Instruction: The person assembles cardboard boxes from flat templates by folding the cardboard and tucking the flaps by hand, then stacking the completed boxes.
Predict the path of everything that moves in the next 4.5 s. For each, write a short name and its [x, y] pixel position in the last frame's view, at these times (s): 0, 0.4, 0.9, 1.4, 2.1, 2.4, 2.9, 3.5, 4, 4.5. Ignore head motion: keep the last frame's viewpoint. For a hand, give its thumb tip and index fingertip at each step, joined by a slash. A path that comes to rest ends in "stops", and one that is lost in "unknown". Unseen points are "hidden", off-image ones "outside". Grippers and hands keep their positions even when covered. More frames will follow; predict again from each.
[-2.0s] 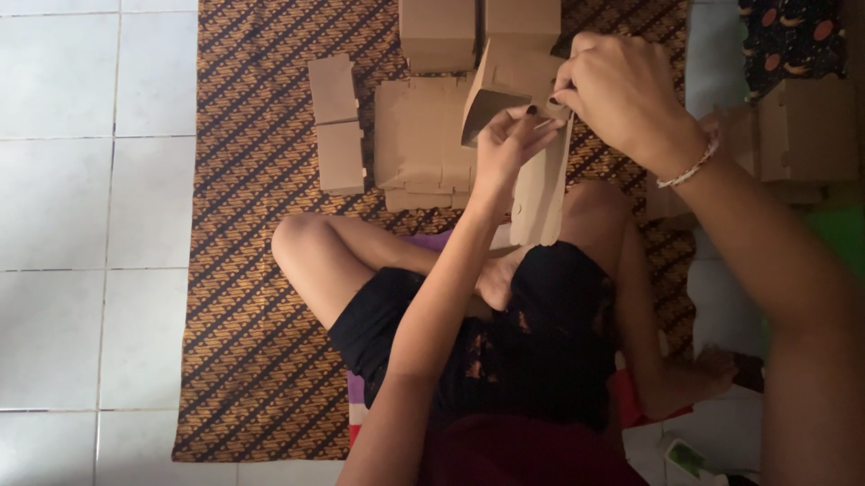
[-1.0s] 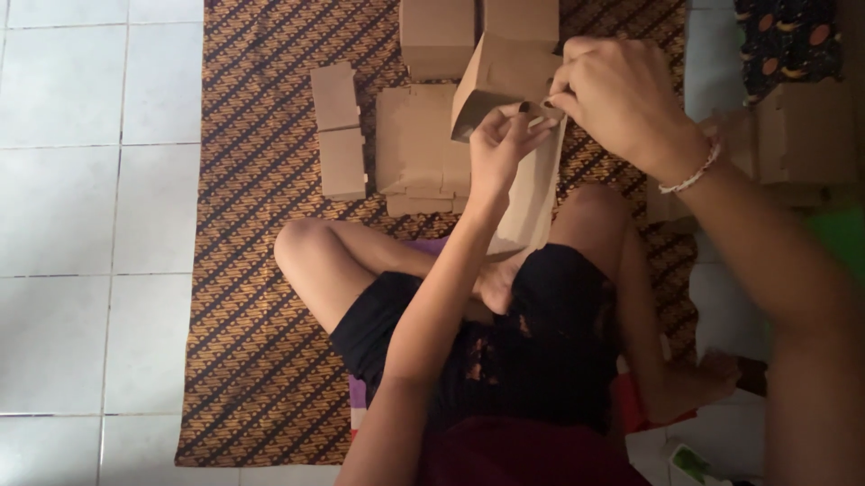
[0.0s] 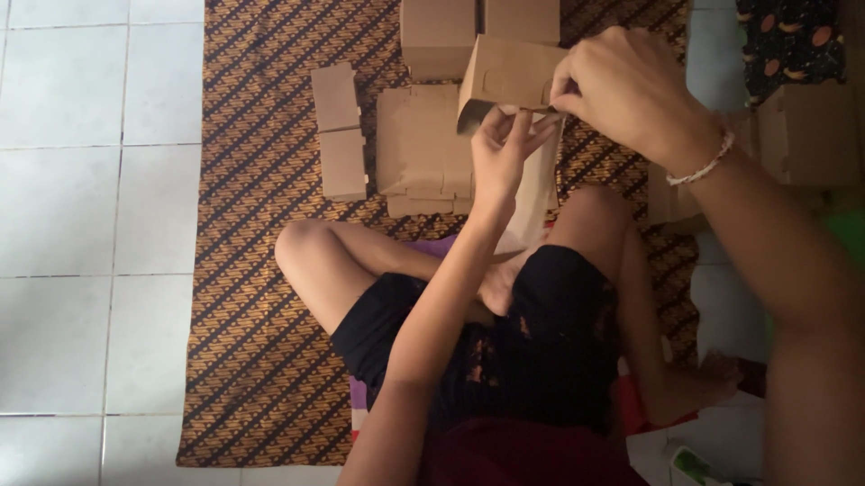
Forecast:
brown cardboard box: [522, 111] [518, 105] [500, 118] [449, 98] [458, 116] [489, 131] [542, 177] [501, 139] [479, 125] [474, 148]
left hand: [525, 115]/[532, 109] [529, 114]/[525, 110] [491, 102]/[490, 89] [462, 94]/[460, 88] [468, 111]/[465, 96] [496, 129]/[481, 111] [530, 145]/[538, 175] [535, 162]/[538, 166] [545, 138]/[551, 137] [542, 132]/[548, 129]
right hand: [567, 98]/[562, 90] [561, 106]/[565, 84] [567, 74]/[565, 52] [529, 158]/[541, 121] [551, 126]/[551, 123] [554, 129]/[555, 134] [552, 141]/[559, 146] [553, 102]/[559, 115] [567, 89]/[574, 87] [568, 101]/[580, 104]

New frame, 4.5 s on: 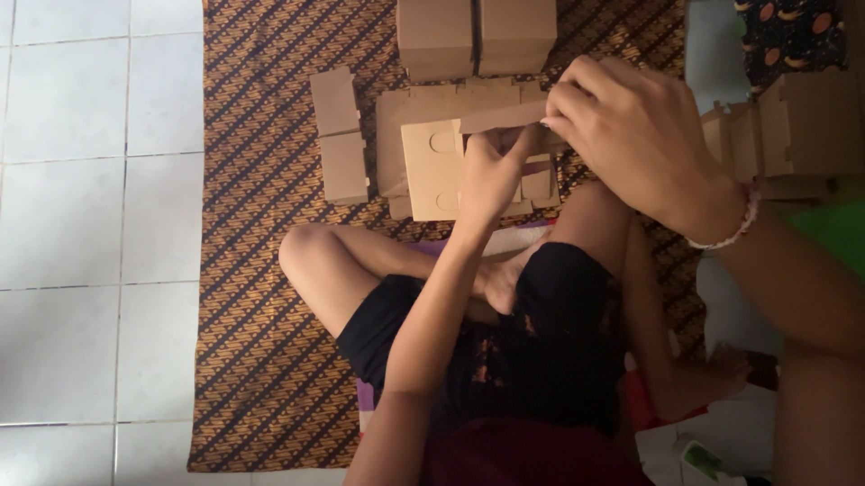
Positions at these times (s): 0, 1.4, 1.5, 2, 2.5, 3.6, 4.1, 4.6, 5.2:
brown cardboard box: [466, 151] [467, 139] [462, 138] [462, 135] [463, 134] [488, 124] [496, 108] [519, 101] [491, 104]
left hand: [534, 132]/[541, 129] [524, 137]/[542, 131] [522, 128]/[540, 124] [496, 114]/[519, 108] [476, 116]/[492, 105] [374, 114]/[402, 95] [535, 117]/[537, 98] [522, 108]/[519, 86] [520, 111]/[512, 84]
right hand: [557, 102]/[569, 105] [560, 102]/[569, 106] [561, 113]/[558, 99] [543, 120]/[523, 100] [600, 107]/[574, 60] [575, 92]/[578, 53] [572, 76]/[590, 67] [594, 68]/[599, 64] [563, 88]/[572, 83]

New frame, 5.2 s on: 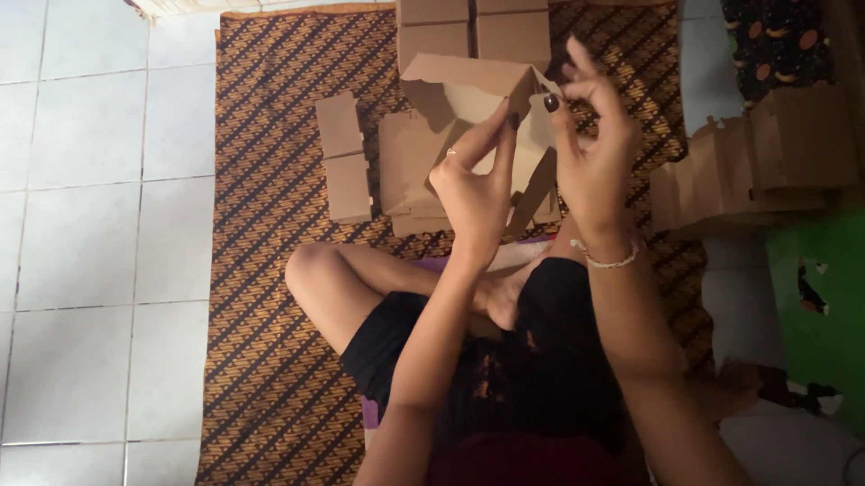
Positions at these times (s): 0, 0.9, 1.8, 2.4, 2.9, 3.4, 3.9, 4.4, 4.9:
brown cardboard box: [484, 124] [468, 138] [456, 130] [463, 135] [478, 134] [478, 124] [477, 122] [462, 129] [466, 128]
left hand: [511, 131]/[503, 106] [511, 143]/[501, 119] [496, 148]/[484, 117] [476, 124]/[464, 115] [350, 163]/[332, 136] [414, 207]/[439, 175] [417, 198]/[447, 172] [421, 189]/[449, 164] [422, 179]/[466, 149]
right hand: [552, 108]/[560, 104] [534, 122]/[539, 111] [500, 137]/[501, 128] [468, 163]/[493, 121] [537, 123]/[582, 53] [521, 134]/[581, 72] [542, 143]/[577, 77] [522, 180]/[527, 150] [487, 199]/[485, 157]

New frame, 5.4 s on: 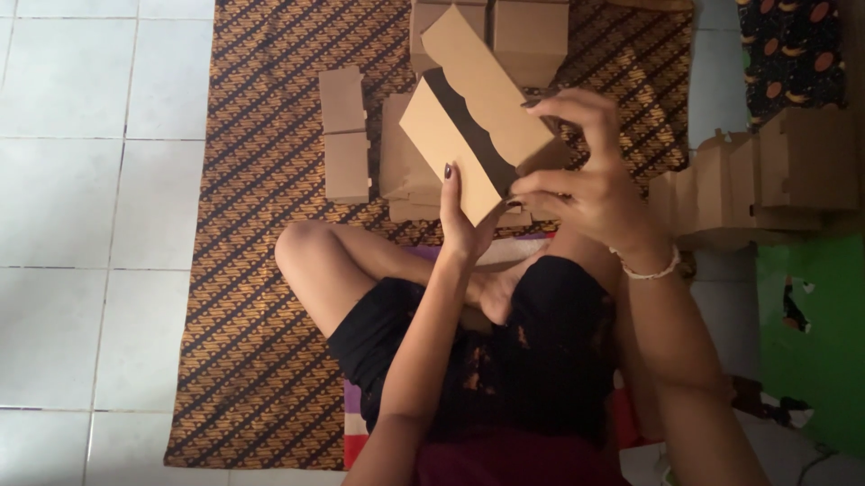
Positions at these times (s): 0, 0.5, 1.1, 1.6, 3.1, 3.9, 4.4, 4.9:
brown cardboard box: [480, 119] [484, 118] [487, 128] [483, 128] [484, 137] [505, 187] [501, 199] [495, 188]
left hand: [450, 171]/[485, 153] [449, 172]/[489, 157] [454, 171]/[497, 159] [459, 170]/[492, 152] [473, 164]/[494, 168] [385, 147]/[417, 120] [439, 186]/[447, 120] [439, 191]/[428, 132]
right hand: [505, 202]/[515, 187] [510, 206]/[509, 193] [511, 200]/[521, 183] [505, 196]/[520, 139] [508, 206]/[521, 190] [533, 249]/[538, 248] [531, 236]/[529, 248] [550, 243]/[547, 211]

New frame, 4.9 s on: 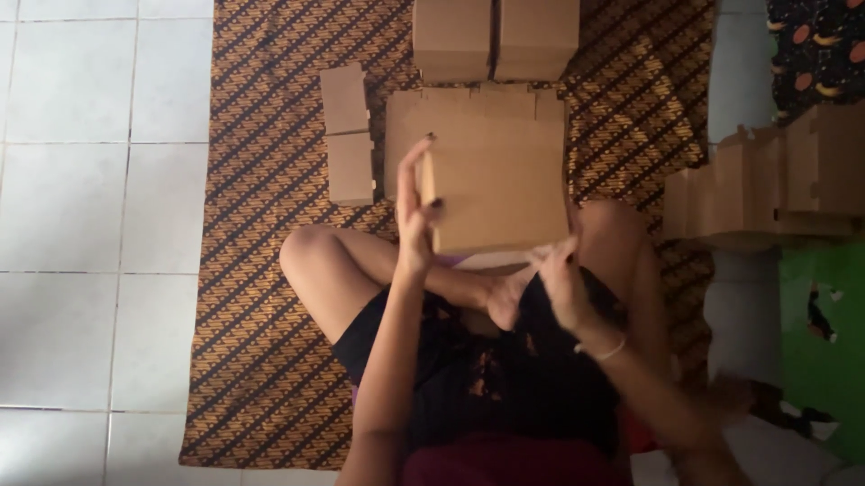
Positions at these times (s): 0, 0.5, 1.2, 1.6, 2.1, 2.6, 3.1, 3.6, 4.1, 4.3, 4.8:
brown cardboard box: [497, 200] [506, 211] outside outside outside outside outside outside outside stops
left hand: [439, 208]/[426, 143] [455, 220]/[451, 152] [439, 259]/[431, 255] [439, 261]/[435, 260] [443, 262]/[437, 257] [443, 268]/[437, 261] [444, 271]/[439, 258] [442, 270]/[437, 258] [443, 269]/[437, 254] [442, 268]/[438, 261] [440, 261]/[436, 258]
right hand: [555, 255]/[553, 220] [558, 244]/[558, 220] [659, 10]/outside [593, 2]/outside outside outside outside outside outside [574, 64]/[595, 34] [529, 193]/[552, 167]

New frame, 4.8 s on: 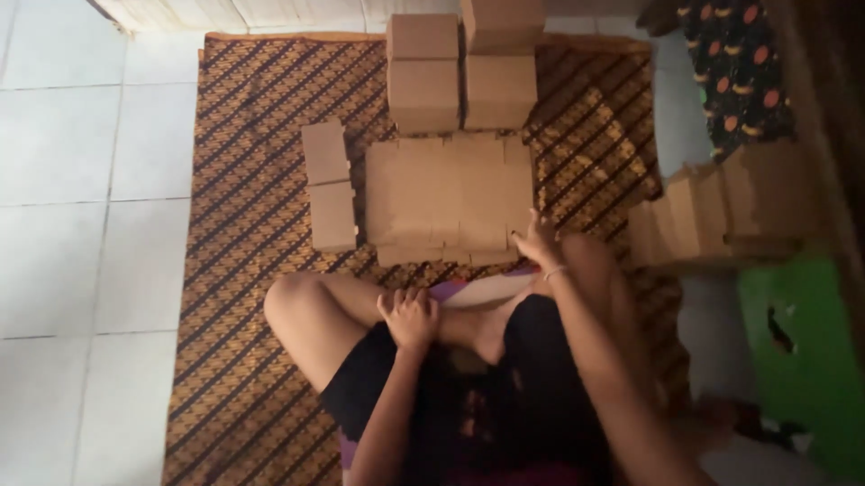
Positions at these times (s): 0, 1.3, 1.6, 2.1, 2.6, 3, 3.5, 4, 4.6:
flat cardboard box template: [450, 194] [453, 198] [451, 200] [458, 190] [454, 173] [441, 173] [476, 186] [516, 186] [536, 193]
left hand: [430, 300]/[426, 298] [430, 305]/[426, 303] [430, 305]/[426, 304] [435, 312]/[427, 302] [465, 156]/[405, 112] [424, 163]/[425, 119] [439, 176]/[462, 133] [435, 133]/[413, 96] [454, 128]/[463, 150]
right hand: [512, 233]/[531, 208] [517, 218]/[524, 217] [520, 219]/[526, 222] [529, 192]/[527, 192] [466, 208]/[460, 188] [441, 257]/[436, 225] [566, 140]/[582, 94] [573, 134]/[581, 120] [554, 155]/[542, 153]

